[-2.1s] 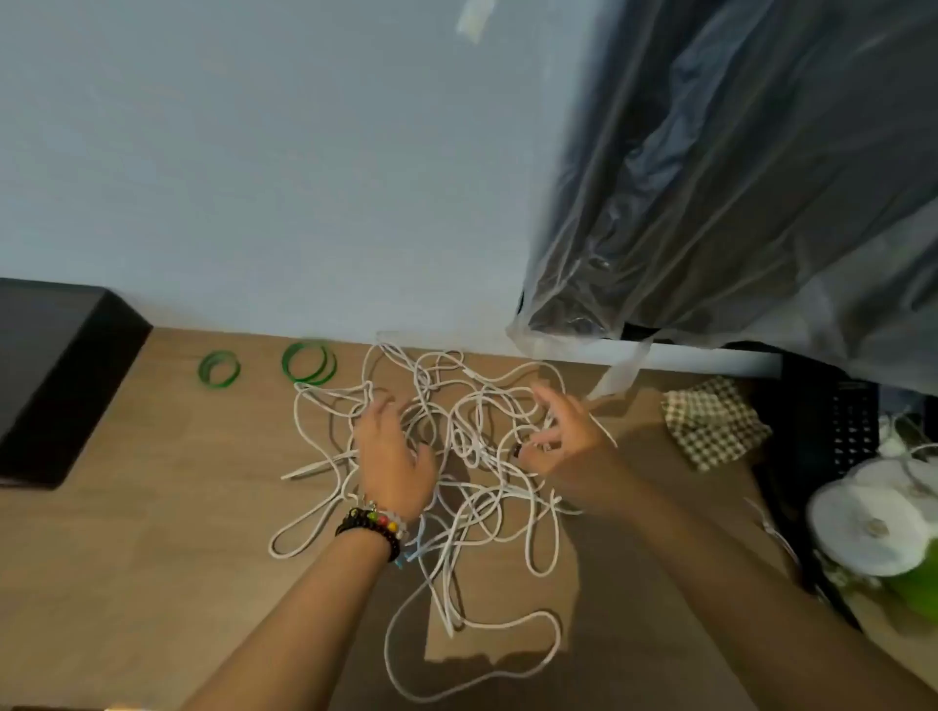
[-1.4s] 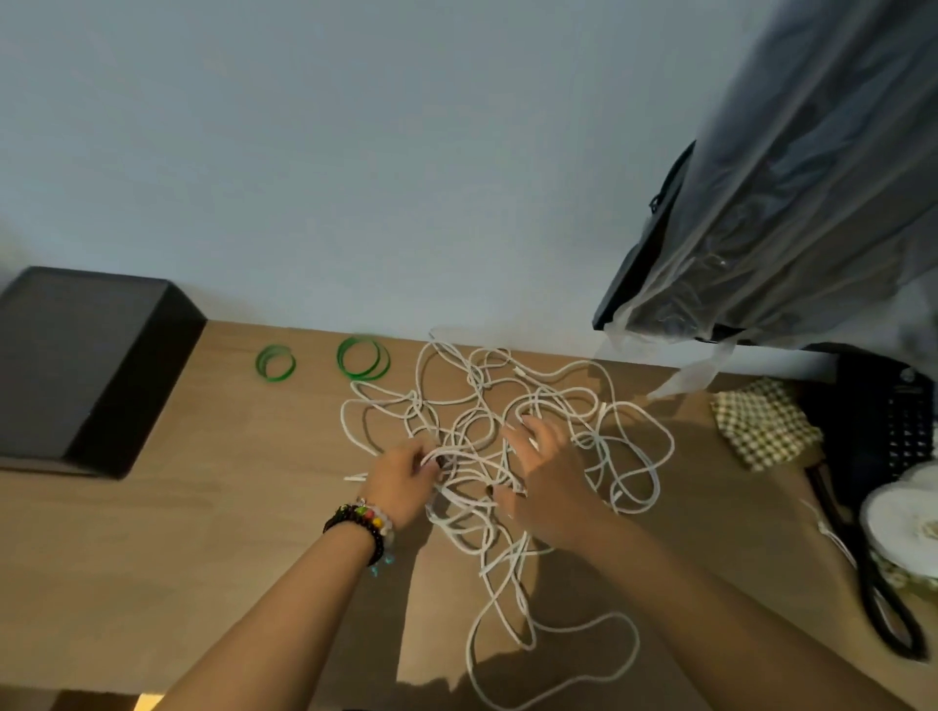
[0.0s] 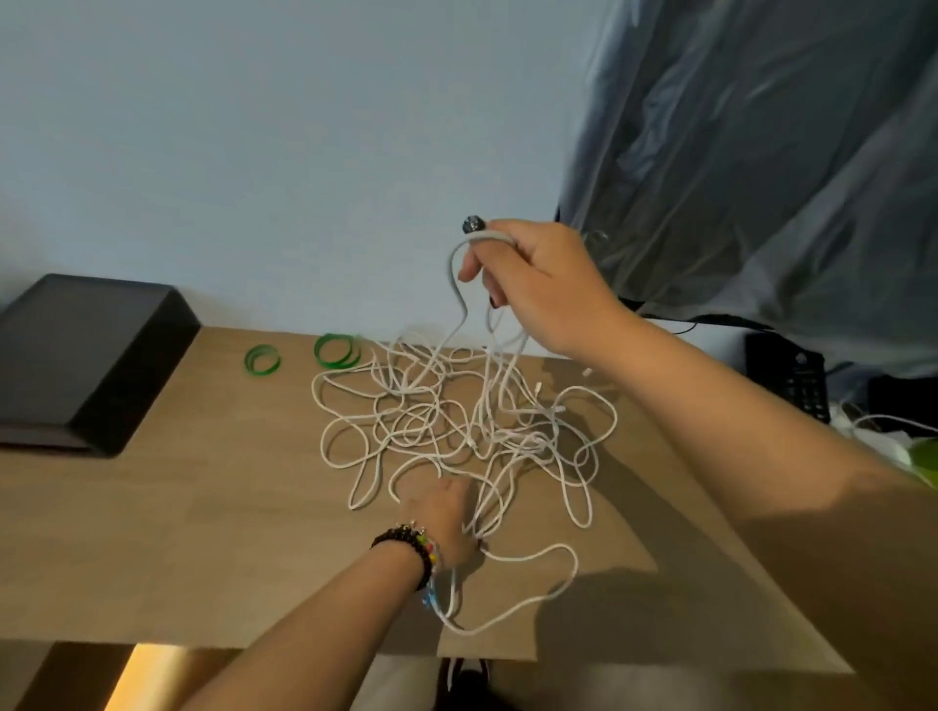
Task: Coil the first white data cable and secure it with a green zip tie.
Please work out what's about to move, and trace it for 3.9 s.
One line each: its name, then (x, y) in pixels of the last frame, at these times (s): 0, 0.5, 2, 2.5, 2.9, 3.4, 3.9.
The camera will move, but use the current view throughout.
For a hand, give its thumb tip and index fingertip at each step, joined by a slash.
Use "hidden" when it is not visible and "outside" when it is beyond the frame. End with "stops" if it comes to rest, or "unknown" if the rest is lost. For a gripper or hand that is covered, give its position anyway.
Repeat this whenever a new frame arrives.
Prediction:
white data cable: (484, 403) (464, 468) (490, 531) (488, 583) (491, 548) (488, 562) (474, 540)
left hand: (478, 537)/(468, 472) (390, 457)/(390, 460) (474, 619)/(480, 542) (465, 662)/(466, 630) (446, 574)/(469, 557) (464, 608)/(471, 609) (474, 576)/(461, 574)
right hand: (476, 241)/(465, 281) (566, 442)/(560, 477) (531, 573)/(533, 587) (552, 588)/(552, 596) (555, 583)/(559, 607) (567, 588)/(572, 621) (526, 545)/(557, 564)

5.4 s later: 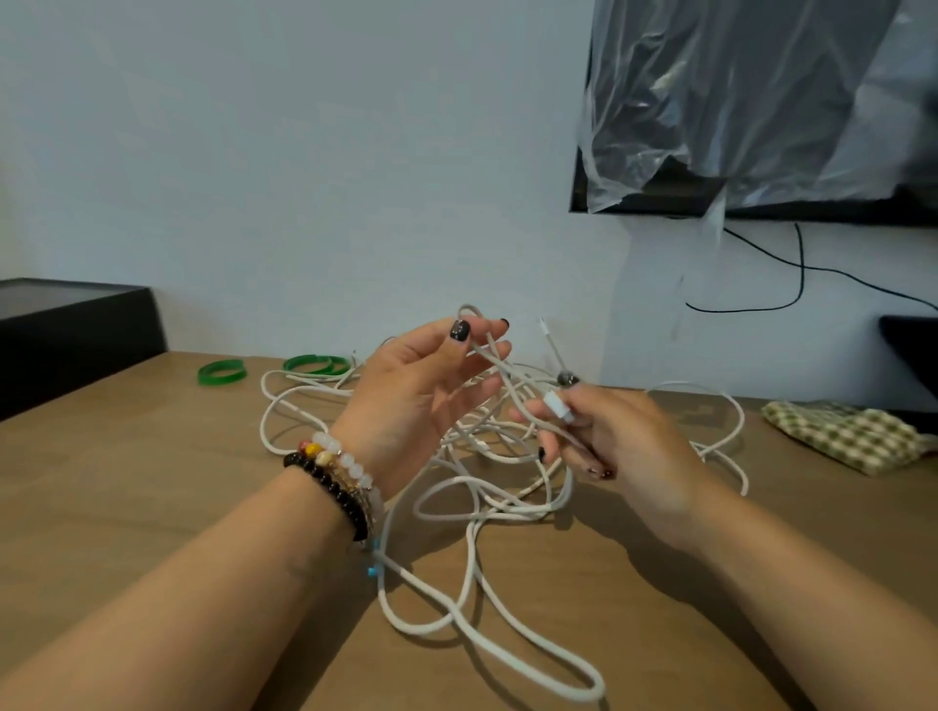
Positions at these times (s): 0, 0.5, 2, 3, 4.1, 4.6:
white data cable: (506, 410) (502, 418) (499, 459) (508, 456) (526, 451) (512, 427)
left hand: (473, 336)/(494, 331) (495, 347)/(516, 352) (477, 356)/(488, 373) (525, 396)/(557, 421) (540, 379)/(536, 423) (539, 375)/(505, 410)
right hand: (550, 385)/(515, 426) (521, 408)/(498, 425) (523, 399)/(512, 432) (525, 395)/(530, 402) (568, 374)/(568, 380) (539, 423)/(538, 396)

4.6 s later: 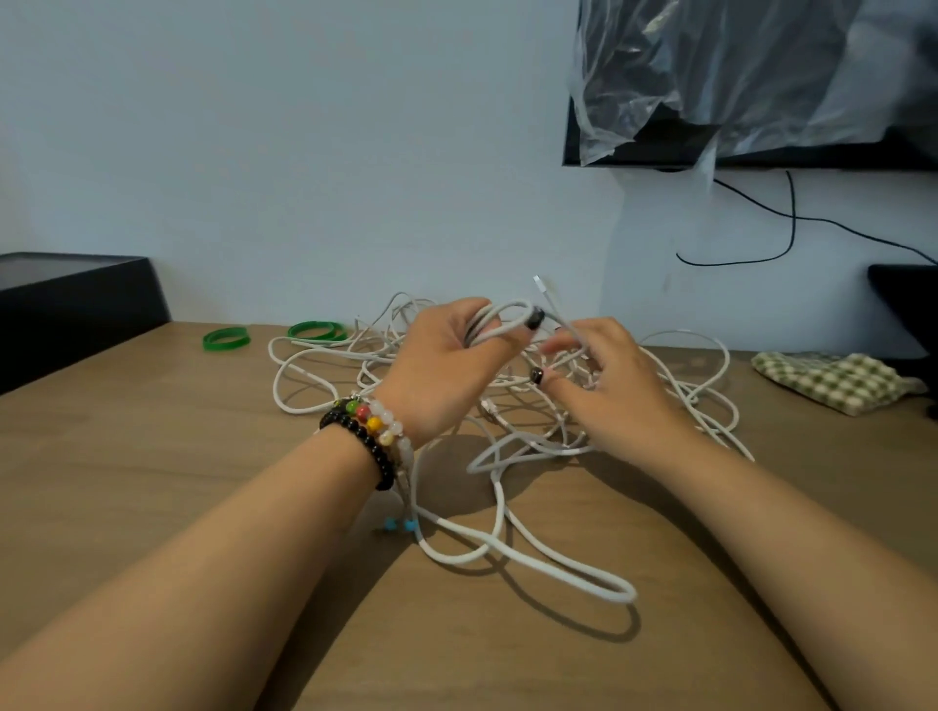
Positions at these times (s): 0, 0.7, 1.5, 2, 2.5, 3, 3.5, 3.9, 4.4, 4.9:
white data cable: (510, 374) (415, 317) (129, 52) hidden hidden outside (157, 164) (263, 68) (215, 279) hidden
left hand: (535, 320)/(503, 356) (338, 148)/(302, 303) (181, 255)/(164, 221) (306, 110)/(408, 180) unknown
right hand: (536, 372)/(534, 346) (422, 366)/(405, 358) unknown

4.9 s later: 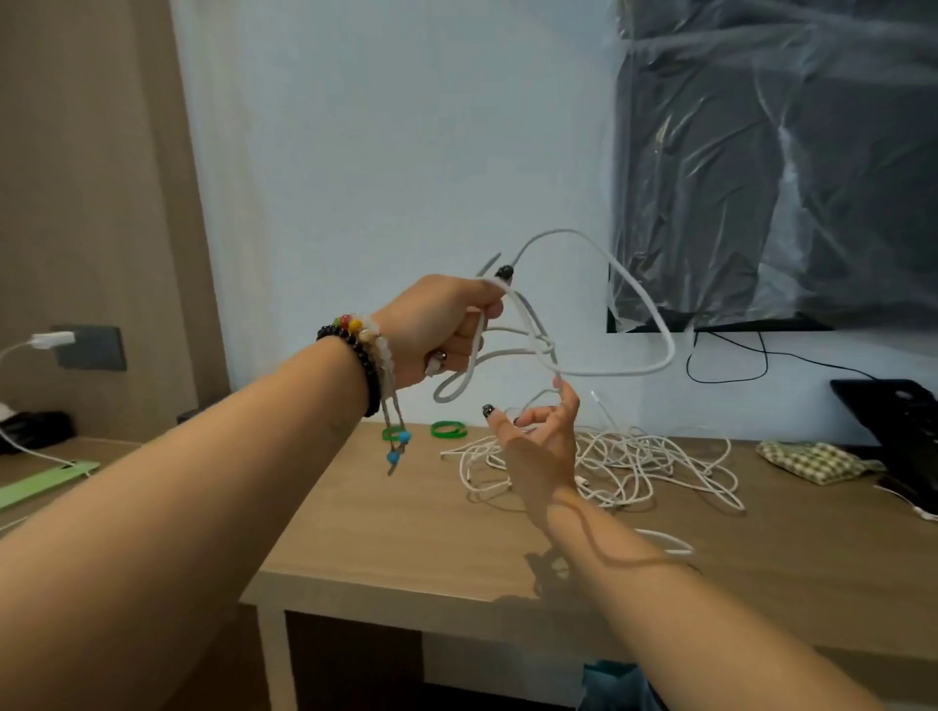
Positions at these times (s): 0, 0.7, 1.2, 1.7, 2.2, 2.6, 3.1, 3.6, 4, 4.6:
white data cable: (513, 337) (513, 369) (612, 492) (595, 485) (598, 478) (589, 463) (577, 460) (580, 459) (565, 447) (567, 443)
left hand: (494, 293)/(484, 315) (430, 390)/(447, 406) (565, 472)/(568, 456) (553, 464)/(557, 465) (580, 444)/(564, 456) (566, 424)/(564, 447) (559, 426)/(567, 439) (584, 437)/(596, 443) (551, 412)/(561, 422) (554, 407)/(588, 422)
right hand: (494, 406)/(549, 376) (617, 321)/(616, 346) (673, 473)/(664, 482) (657, 470)/(644, 472) (693, 488)/(684, 474) (607, 432)/(598, 438) (600, 442)/(595, 456) (597, 445)/(596, 467) (593, 450)/(584, 463) (587, 458)/(581, 473)

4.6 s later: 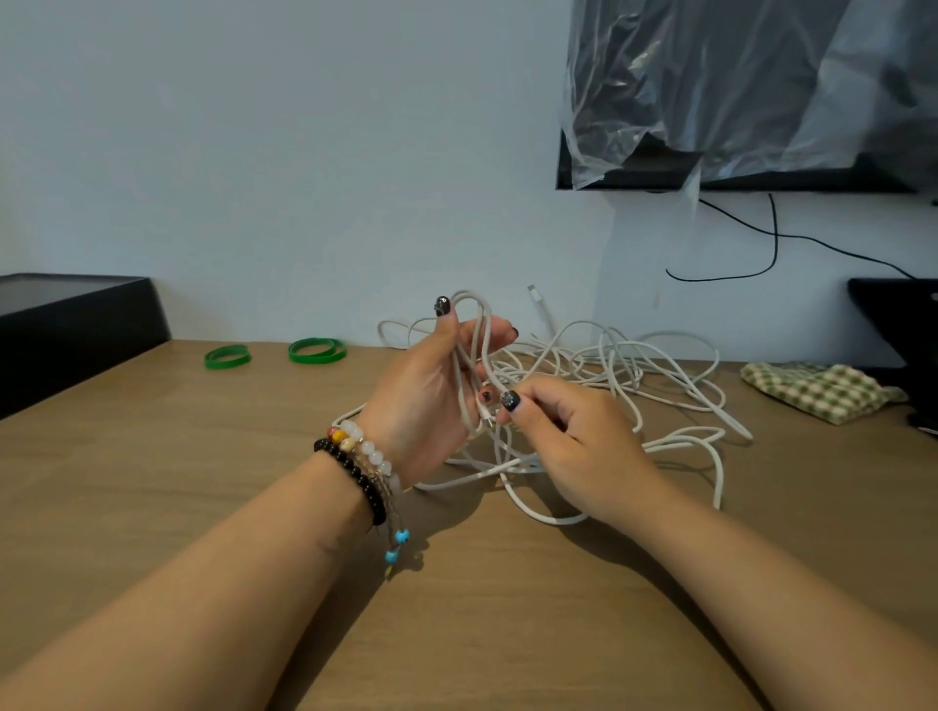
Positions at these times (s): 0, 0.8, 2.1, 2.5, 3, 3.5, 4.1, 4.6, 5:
white data cable: (478, 374) (446, 395) (507, 411) (500, 402) (497, 415) (505, 402) (508, 377) (518, 381) (520, 383)
left hand: (457, 309)/(517, 335) (371, 305)/(389, 325) (487, 345)/(491, 406) (493, 347)/(519, 411) (518, 388)/(531, 429) (492, 366)/(486, 379) (476, 347)/(492, 385) (530, 393)/(507, 437) (535, 397)/(520, 432)
right hand: (512, 400)/(501, 427) (499, 410)/(496, 441) (496, 405)/(504, 407) (529, 377)/(538, 390) (537, 370)/(541, 374) (544, 362)/(543, 375) (565, 355)/(546, 357) (576, 345)/(550, 314) (560, 354)/(526, 336)

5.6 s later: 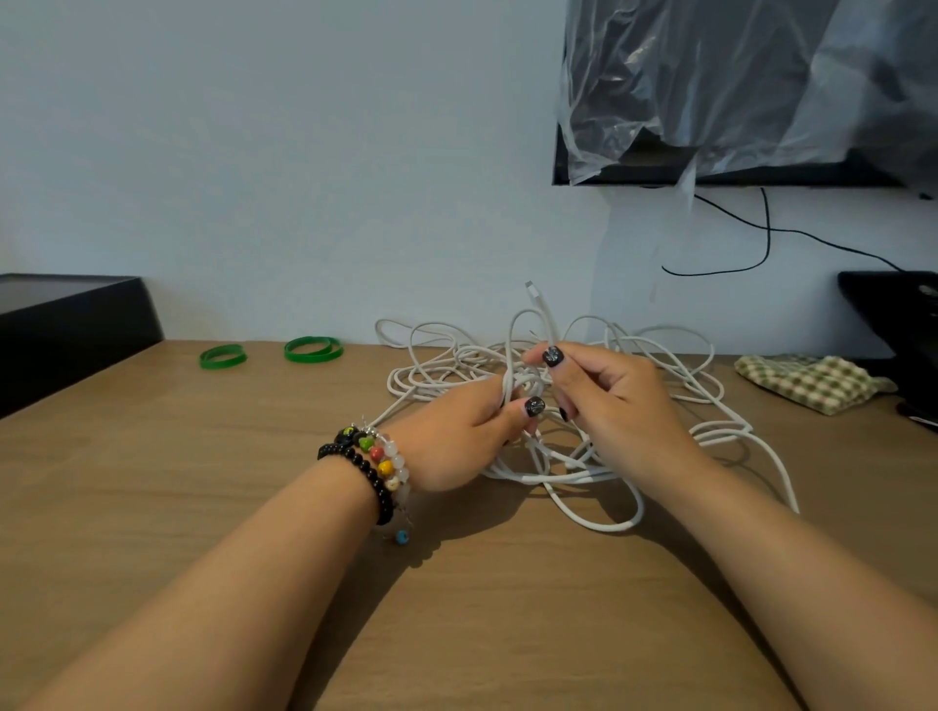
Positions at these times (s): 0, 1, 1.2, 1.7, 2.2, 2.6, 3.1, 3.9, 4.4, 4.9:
white data cable: (520, 384) (466, 356) (486, 367) (473, 377) (453, 375) (421, 383) (436, 392) (457, 389) (469, 398) (487, 391)
left hand: (533, 398)/(528, 429) (426, 306)/(437, 333) (468, 305)/(475, 358) (509, 352)/(471, 373) (433, 287)/(455, 357) (356, 287)/(396, 329) (432, 283)/(434, 321) (467, 296)/(457, 358) (481, 322)/(479, 378) (499, 304)/(519, 388)
right hand: (550, 353)/(520, 354) (557, 354)/(541, 340) (530, 374)/(510, 369) (490, 410)/(475, 419) (496, 399)/(473, 405) (473, 444)/(463, 467) (492, 419)/(503, 437) (493, 414)/(504, 423) (518, 394)/(524, 392) (521, 383)/(549, 400)

